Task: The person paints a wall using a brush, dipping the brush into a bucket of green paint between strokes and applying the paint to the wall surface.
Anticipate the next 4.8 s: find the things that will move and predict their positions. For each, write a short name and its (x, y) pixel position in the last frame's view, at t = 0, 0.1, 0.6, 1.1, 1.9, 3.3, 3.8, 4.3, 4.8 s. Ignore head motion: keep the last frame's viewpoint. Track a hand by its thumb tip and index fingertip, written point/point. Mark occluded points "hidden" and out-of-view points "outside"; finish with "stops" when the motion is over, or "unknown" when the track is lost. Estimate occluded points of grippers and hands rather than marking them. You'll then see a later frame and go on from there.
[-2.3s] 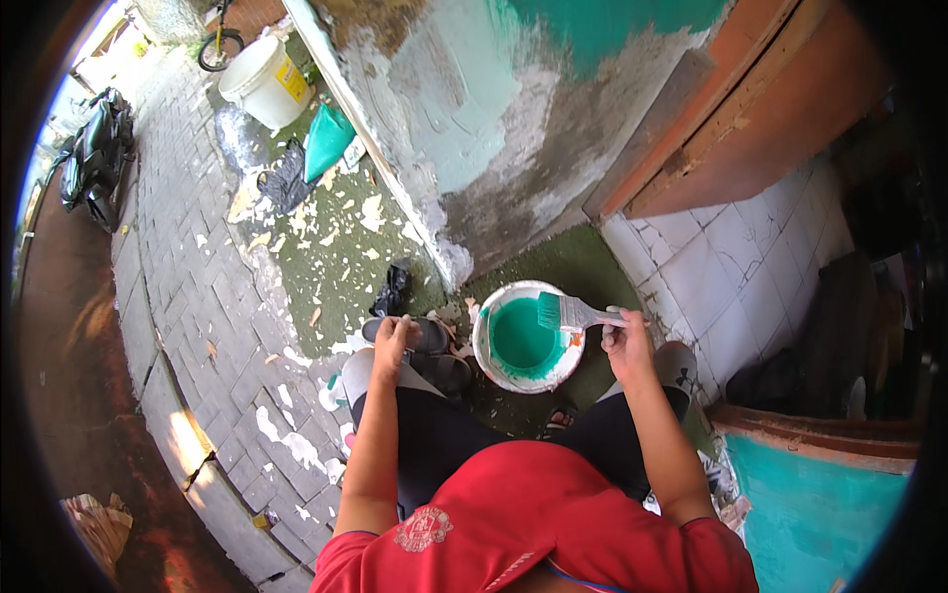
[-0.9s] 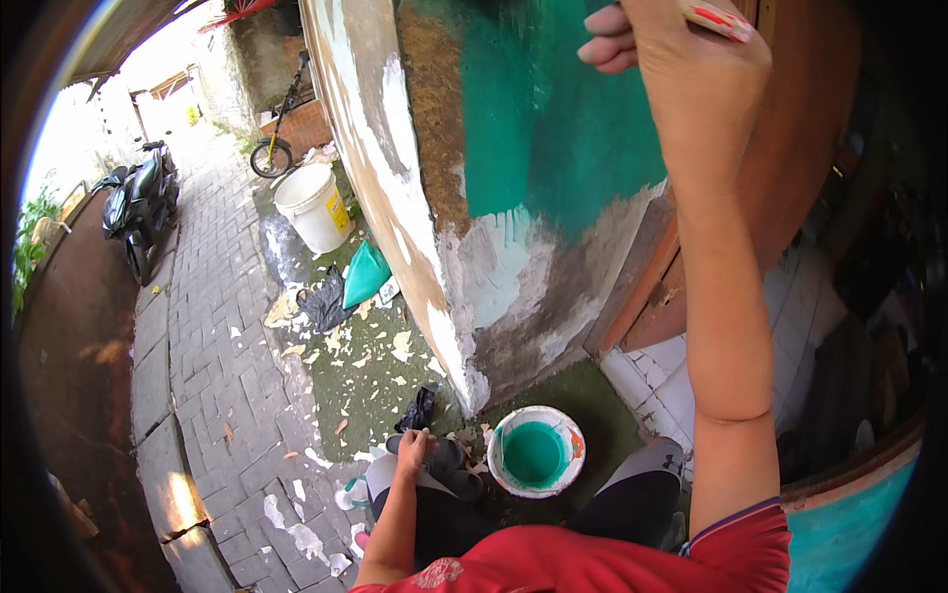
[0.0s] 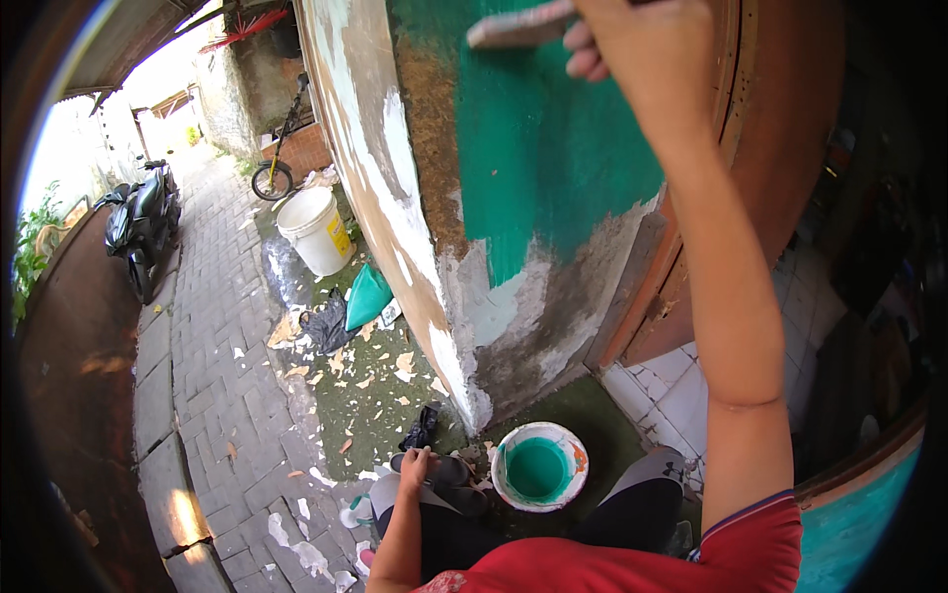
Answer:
paint brush: (530, 25) (525, 71) (498, 267) (480, 165) (453, 137) (537, 81) (514, 367) (516, 207) (494, 372)
right hand: outside/(581, 11) outside (502, 313)/(509, 279) (476, 139)/(513, 169) (449, 210)/(466, 153) (548, 114)/(556, 93) (523, 386)/(527, 372) (524, 254)/(535, 225) (503, 402)/(503, 381)

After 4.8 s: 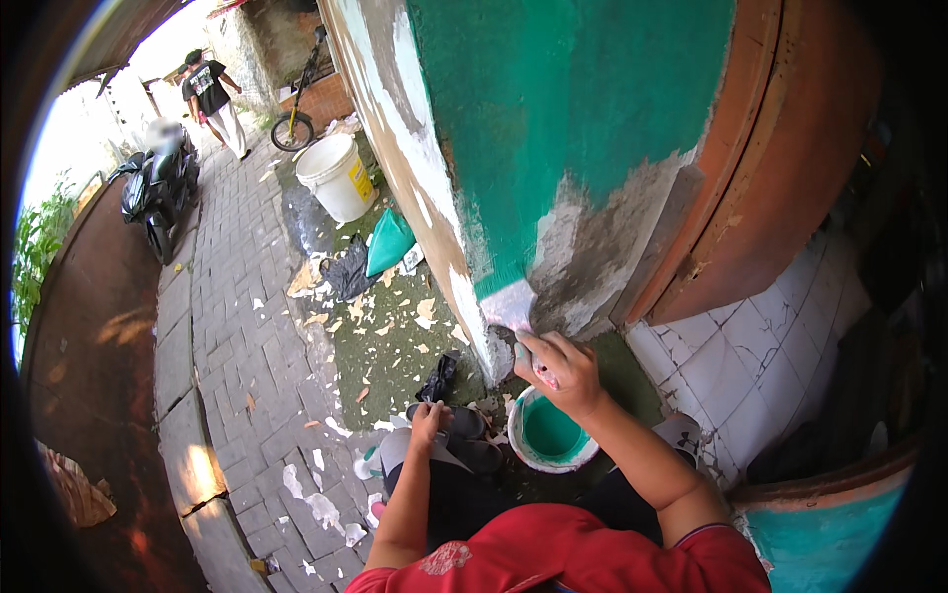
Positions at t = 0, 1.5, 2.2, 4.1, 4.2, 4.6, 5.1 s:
paint brush: (518, 322) (640, 166) (661, 175) (566, 416) (565, 415) (557, 418) (562, 404)
left hand: (441, 400)/(440, 408) (415, 379)/(420, 384) (366, 127)/(397, 116) unknown
right hand: (526, 355)/(528, 332) (645, 197)/(652, 186) (671, 187)/(665, 181) (568, 411)/(572, 414) (569, 413)/(573, 415) (563, 424)/(557, 416) (567, 415)/(559, 408)

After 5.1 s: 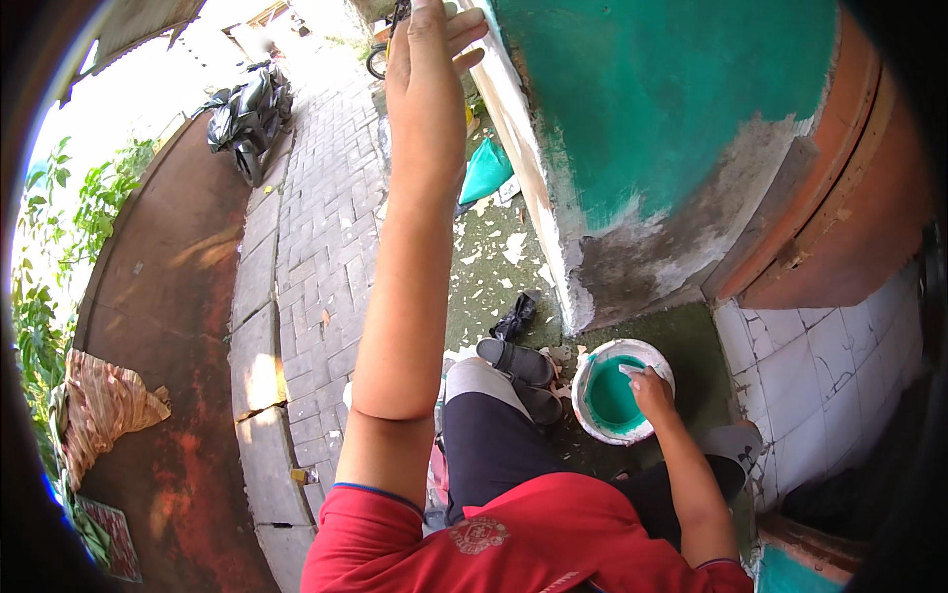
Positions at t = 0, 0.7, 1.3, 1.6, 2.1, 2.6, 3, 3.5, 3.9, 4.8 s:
paint brush: (633, 371) (642, 381) (626, 381) (648, 384) (713, 321) (766, 239) (806, 171) (772, 226) (834, 124) (776, 201)
left hand: outside/(471, 4) outside (416, 2)/(438, 2) (402, 7)/(439, 9) (399, 8)/(441, 12) (373, 162)/(404, 149) (459, 324)/(461, 330) (466, 336)/(465, 340) (471, 338)/(469, 341) (474, 339)/(471, 341)
right hand: (635, 384)/(629, 374) (655, 372)/(652, 378) (640, 376)/(636, 380) (673, 384)/(666, 391) (745, 337)/(734, 338) (789, 252)/(780, 252) (832, 183)/(823, 181) (796, 228)/(789, 227) (859, 144)/(849, 141) (799, 212)/(788, 212)

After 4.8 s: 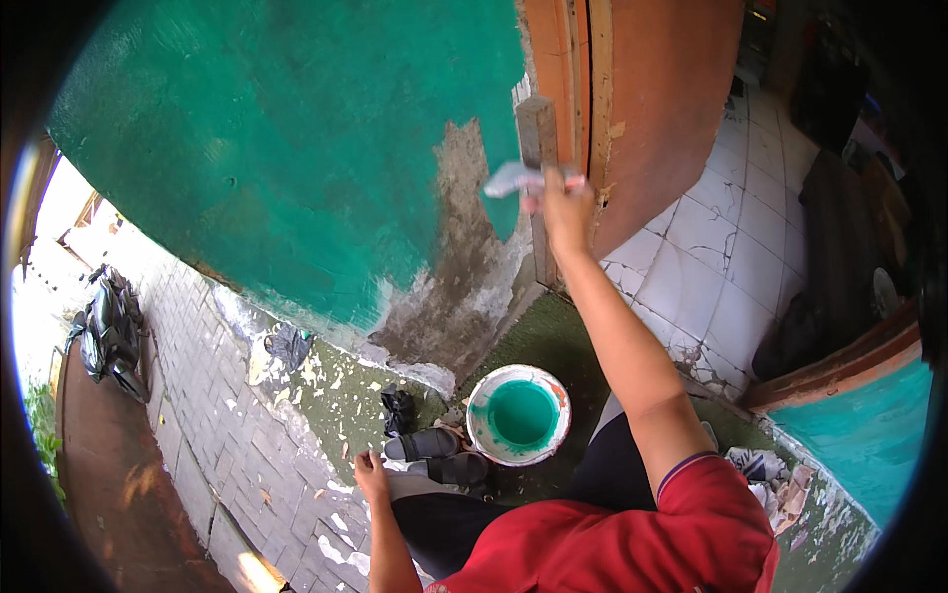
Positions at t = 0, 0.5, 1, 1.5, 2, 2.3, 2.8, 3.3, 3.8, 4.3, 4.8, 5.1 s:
paint brush: (523, 179) (521, 204) (506, 227) (495, 205) (491, 240) (468, 151) (503, 300) (539, 206) (540, 273) (538, 249) (531, 254) (539, 273)
left hand: (372, 452)/(372, 455) (373, 451)/(373, 453) (372, 454)/(372, 455) (373, 450)/(372, 452) (372, 452)/(372, 453) (371, 451)/(371, 453) (372, 450)/(372, 453) (370, 454)/(371, 456) (363, 473)/(363, 476) (362, 479)/(362, 482) (365, 471)/(365, 474) (366, 467)/(366, 471)
right hand: (551, 171)/(541, 179) (559, 212)/(550, 206) (531, 219)/(525, 221) (534, 219)/(529, 213) (518, 234)/(511, 235) (518, 169)/(511, 168) (525, 297)/(523, 298) (573, 217)/(565, 213) (554, 265)/(548, 272) (557, 249)/(550, 248) (538, 273)/(540, 258) (542, 281)/(543, 271)

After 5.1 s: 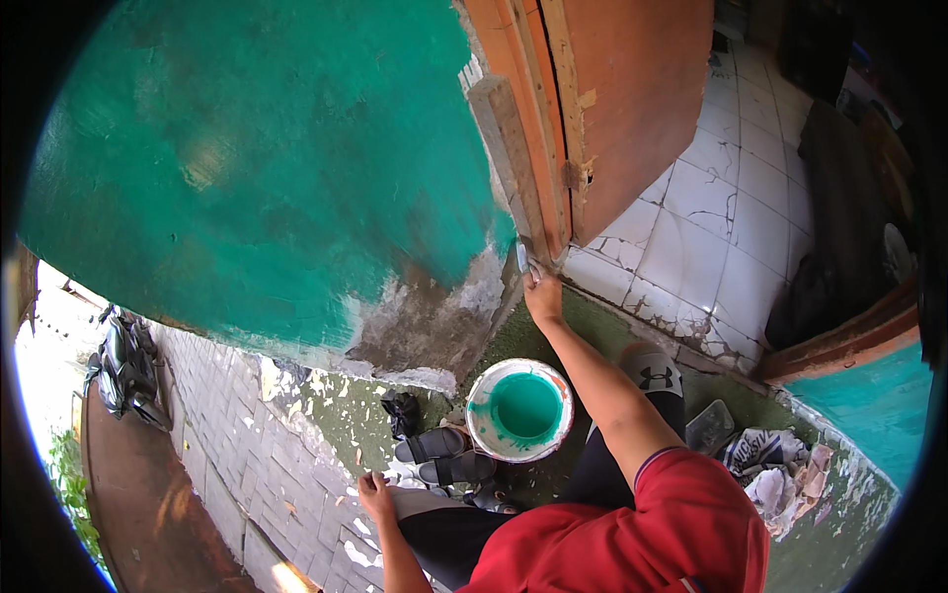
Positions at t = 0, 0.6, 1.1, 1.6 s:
paint brush: (526, 261) (508, 227) (493, 186) (489, 189)
right hand: (529, 270)/(530, 258) (512, 244)/(512, 225) (509, 216)/(511, 194) (497, 204)/(498, 188)

